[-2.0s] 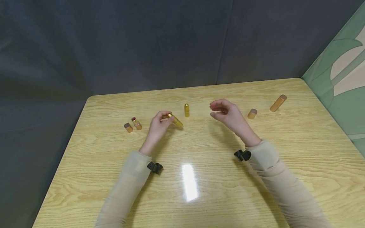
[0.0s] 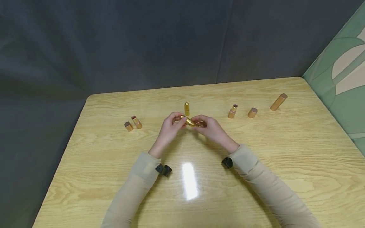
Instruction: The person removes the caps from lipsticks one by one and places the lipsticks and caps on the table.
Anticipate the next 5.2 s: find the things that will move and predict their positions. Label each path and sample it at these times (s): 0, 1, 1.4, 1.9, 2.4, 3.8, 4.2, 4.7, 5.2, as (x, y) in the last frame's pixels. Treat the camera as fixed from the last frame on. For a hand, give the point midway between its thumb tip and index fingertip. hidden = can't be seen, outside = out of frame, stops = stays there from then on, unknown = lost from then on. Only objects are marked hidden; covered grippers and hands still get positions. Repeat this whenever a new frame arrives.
gold lipstick cap: (184, 118) (187, 114) (185, 112) (184, 113) (180, 111) (177, 116) (174, 117) (172, 117) (170, 118)
gold lipstick base: (191, 123) (192, 121) (191, 121) (191, 122) (192, 121) (202, 119) (206, 118) (211, 116) (214, 115)
left hand: (190, 117) (193, 114) (191, 112) (190, 112) (185, 110) (183, 112) (179, 114) (177, 115) (175, 116)
right hand: (197, 124) (195, 122) (194, 122) (195, 123) (197, 124) (206, 115) (210, 114) (215, 112) (218, 111)

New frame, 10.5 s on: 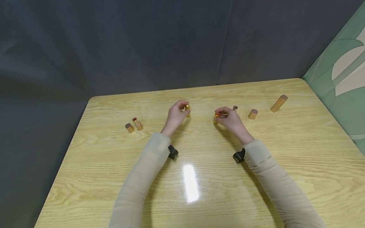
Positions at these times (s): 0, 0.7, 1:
right hand: (219, 115) (220, 109) (220, 106)

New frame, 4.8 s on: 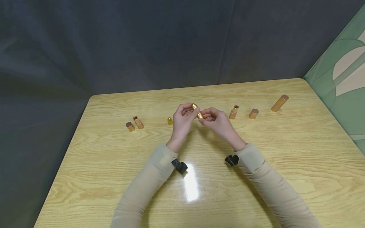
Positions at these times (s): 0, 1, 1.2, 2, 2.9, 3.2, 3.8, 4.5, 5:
gold lipstick cap: (195, 108) (191, 107) (190, 107) (182, 109) (168, 110) (165, 113) (162, 117) (161, 120) (161, 121)
left hand: (200, 107) (196, 106) (195, 106) (187, 108) (173, 108) (170, 111) (167, 116) (167, 119) (166, 120)

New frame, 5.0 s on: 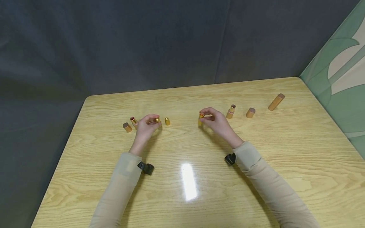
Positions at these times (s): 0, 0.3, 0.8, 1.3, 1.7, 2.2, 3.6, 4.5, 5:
right hand: (205, 117) (205, 117) (206, 118) (204, 120) (204, 120) (204, 120) (219, 106) (267, 92) (282, 93)

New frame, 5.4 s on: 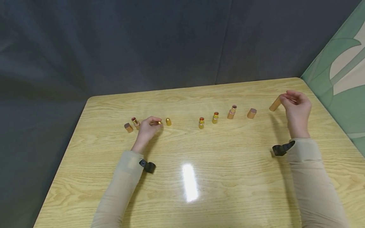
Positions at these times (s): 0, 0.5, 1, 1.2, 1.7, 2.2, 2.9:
capped tan square lipstick: (277, 103) (277, 103) (277, 103) (277, 103) (276, 103) (275, 103) (263, 92)
right hand: (287, 95) (289, 96) (288, 99) (287, 98) (285, 98) (285, 97) (273, 86)

